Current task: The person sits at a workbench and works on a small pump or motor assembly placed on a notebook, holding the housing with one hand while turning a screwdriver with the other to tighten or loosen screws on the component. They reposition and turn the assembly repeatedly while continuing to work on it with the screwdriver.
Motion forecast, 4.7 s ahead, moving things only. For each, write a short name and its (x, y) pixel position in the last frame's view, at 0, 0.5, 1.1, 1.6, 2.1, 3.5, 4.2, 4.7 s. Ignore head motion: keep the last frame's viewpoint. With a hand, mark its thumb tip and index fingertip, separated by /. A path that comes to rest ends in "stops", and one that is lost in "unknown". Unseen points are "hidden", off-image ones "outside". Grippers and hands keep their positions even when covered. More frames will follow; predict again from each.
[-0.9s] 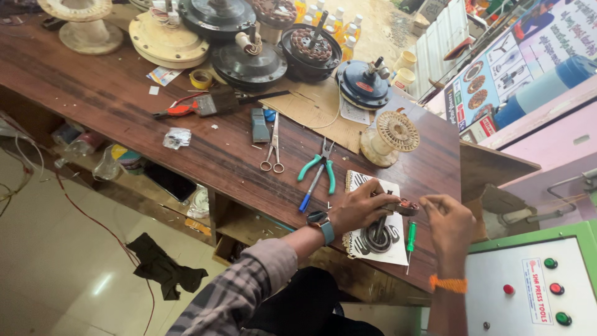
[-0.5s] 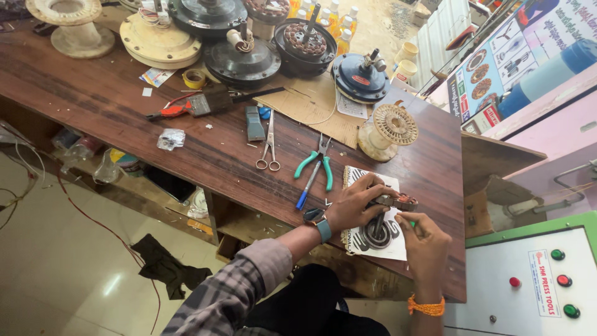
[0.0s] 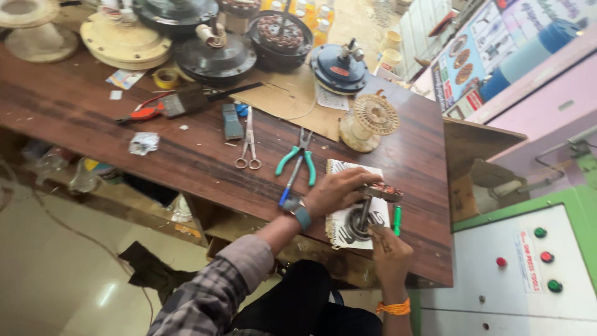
copper-wound motor stator with shaft: (375, 190) (373, 194) (362, 187) (367, 186) (366, 184) (368, 191) (370, 189) (353, 173)
left hand: (367, 197)/(380, 177) (366, 201)/(381, 188) (345, 229)/(371, 224) (363, 226)/(374, 207) (360, 199)/(360, 202) (368, 198)/(375, 183) (352, 189)/(374, 177) (225, 266)/(227, 251)
right hand: (372, 231)/(374, 225) (359, 234)/(362, 229) (359, 237)/(360, 234) (362, 238)/(364, 234) (382, 187)/(386, 184) (375, 223)/(375, 215) (358, 236)/(357, 232) outside

